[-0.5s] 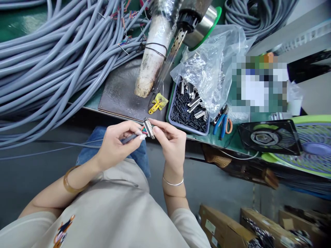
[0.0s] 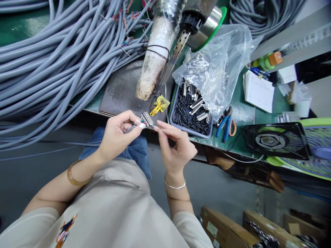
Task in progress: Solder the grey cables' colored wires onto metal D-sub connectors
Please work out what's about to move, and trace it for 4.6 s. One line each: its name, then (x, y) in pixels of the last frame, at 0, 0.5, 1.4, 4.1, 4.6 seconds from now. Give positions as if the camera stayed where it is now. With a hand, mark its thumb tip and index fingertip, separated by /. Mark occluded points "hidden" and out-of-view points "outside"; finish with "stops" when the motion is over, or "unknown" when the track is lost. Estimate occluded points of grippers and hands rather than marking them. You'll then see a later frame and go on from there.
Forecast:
grey cable with D-sub connector: (131, 128) (135, 117) (134, 115) (106, 150) hidden
grey cable with colored wire ends: hidden hidden hidden (71, 103) (151, 130)
thin solder wire: (166, 98) (165, 93) (165, 92) (193, 115) (177, 98)
left hand: (146, 126)/(139, 127) (148, 115)/(140, 115) (148, 111)/(141, 113) (81, 109)/(78, 98) (150, 137)/(152, 131)
right hand: (160, 132)/(159, 129) (156, 120)/(158, 124) (155, 114)/(153, 115) (177, 141)/(181, 129) (175, 127)/(168, 128)

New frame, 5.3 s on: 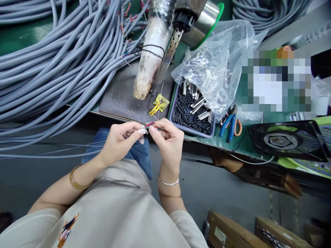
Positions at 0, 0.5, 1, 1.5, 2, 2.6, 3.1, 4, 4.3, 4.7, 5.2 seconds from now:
grey cable with colored wire ends: (136, 132) (133, 134) (133, 132) (136, 134) (135, 134) (134, 135) (133, 137) stops
left hand: (150, 129)/(147, 136) (142, 132)/(144, 135) (150, 130)/(143, 135) (154, 133)/(146, 138) (153, 134)/(145, 138) (152, 135)/(145, 139) (149, 137)/(146, 141) (147, 139)/(149, 140) stops
right hand: (149, 127)/(146, 128) (148, 129)/(145, 133) (148, 126)/(146, 122) (158, 122)/(155, 126) (147, 128)/(146, 126) (148, 128)/(148, 132) (150, 130)/(146, 133) (150, 135)/(146, 135) stops

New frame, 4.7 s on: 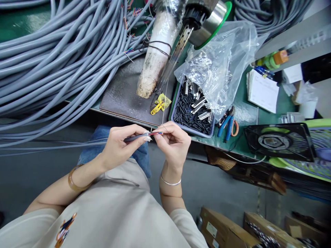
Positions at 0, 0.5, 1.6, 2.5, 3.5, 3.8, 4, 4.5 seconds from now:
grey cable with colored wire ends: (136, 137) (135, 137) (138, 143) (134, 133) (131, 135) (129, 132) (111, 137) (106, 138)
thin solder wire: (165, 100) (168, 100) (166, 101) (170, 100) (162, 99) (165, 102) (172, 109) (174, 104)
left hand: (151, 139)/(150, 138) (151, 139)/(150, 140) (154, 144)/(146, 146) (148, 132)/(139, 136) (151, 136)/(140, 137) (142, 132)/(133, 135) (113, 133)/(106, 136) (108, 136)/(104, 139)
right hand: (153, 132)/(151, 133) (153, 133)/(151, 133) (151, 136)/(151, 139) (153, 135)/(154, 122) (147, 128)/(143, 131) (151, 137)/(149, 140) (190, 140)/(186, 132) (161, 140)/(156, 133)

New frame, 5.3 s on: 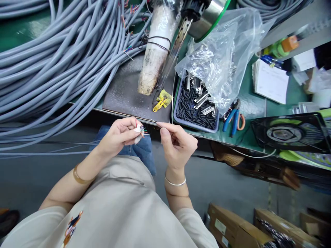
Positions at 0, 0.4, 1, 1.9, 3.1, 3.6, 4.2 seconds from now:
grey cable with colored wire ends: (132, 132) (134, 132) (137, 138) (113, 144) (141, 137) (138, 131) (138, 122)
metal D-sub connector: hidden hidden hidden hidden (158, 130) (156, 130) (161, 112)
thin solder wire: (172, 98) (172, 97) (172, 102) (204, 89) (171, 88) (167, 90) (166, 89)
left hand: (145, 131)/(139, 133) (149, 131)/(140, 134) (142, 136)/(150, 138) (154, 173)/(156, 189) (154, 137)/(151, 139) (151, 131)/(147, 133) (151, 123)/(146, 126)
right hand: (161, 129)/(156, 124) (160, 129)/(156, 124) (148, 139)/(149, 139) (203, 117)/(205, 118) (161, 134)/(168, 139) (165, 121)/(170, 127) (166, 120)/(168, 121)

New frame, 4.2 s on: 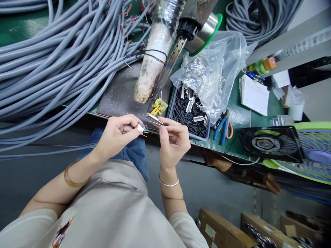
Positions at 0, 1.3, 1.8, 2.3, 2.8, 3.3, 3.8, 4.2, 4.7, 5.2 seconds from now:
grey cable with colored wire ends: (132, 129) (134, 118) (133, 118) (133, 119) (133, 118) (133, 121) (132, 119) (133, 118) (132, 122) (132, 121)
metal D-sub connector: (155, 120) (153, 115) (150, 115) (151, 114) (152, 114) (148, 115) (149, 112) (151, 113) (147, 115) (148, 113)
left hand: (145, 130)/(141, 133) (145, 117)/(138, 123) (146, 117)/(138, 123) (146, 118)/(141, 124) (146, 117)/(142, 122) (145, 120)/(143, 125) (143, 117)/(141, 121) (144, 117)/(141, 122) (144, 122)/(139, 126) (143, 119)/(140, 125)
right hand: (160, 128)/(162, 128) (157, 122)/(160, 124) (156, 124)/(158, 127) (157, 122)/(159, 124) (153, 121)/(155, 124) (155, 121)/(157, 124) (153, 118)/(155, 122) (152, 119)/(154, 124) (154, 122)/(156, 126) (151, 121)/(153, 125)

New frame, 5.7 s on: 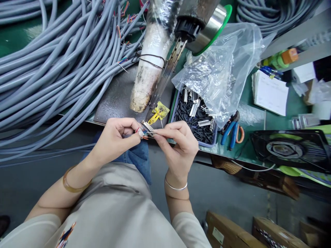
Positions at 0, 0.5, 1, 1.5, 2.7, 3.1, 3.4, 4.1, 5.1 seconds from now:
grey cable with colored wire ends: (131, 134) (128, 138) (128, 131) (129, 128) (128, 130) (128, 128) (128, 129) (129, 129) (130, 126)
metal D-sub connector: (148, 128) (146, 133) (146, 125) (147, 121) (145, 121) stops
thin solder wire: (159, 114) (175, 115) (161, 103) stops
left hand: (144, 135)/(141, 139) (140, 137)/(136, 142) (140, 130)/(137, 134) (141, 125)/(138, 131) (142, 128)/(138, 132) (141, 125)/(138, 129) (142, 127)/(138, 130) (145, 127)/(136, 129) (143, 122)/(137, 127)
right hand: (154, 132)/(153, 131) (201, 147)/(202, 141) (151, 134)/(152, 138) (151, 128)/(153, 133) (150, 130)/(150, 134) (150, 127)/(149, 131) (147, 129)/(147, 132) (148, 131)/(147, 133) (148, 126)/(149, 130)

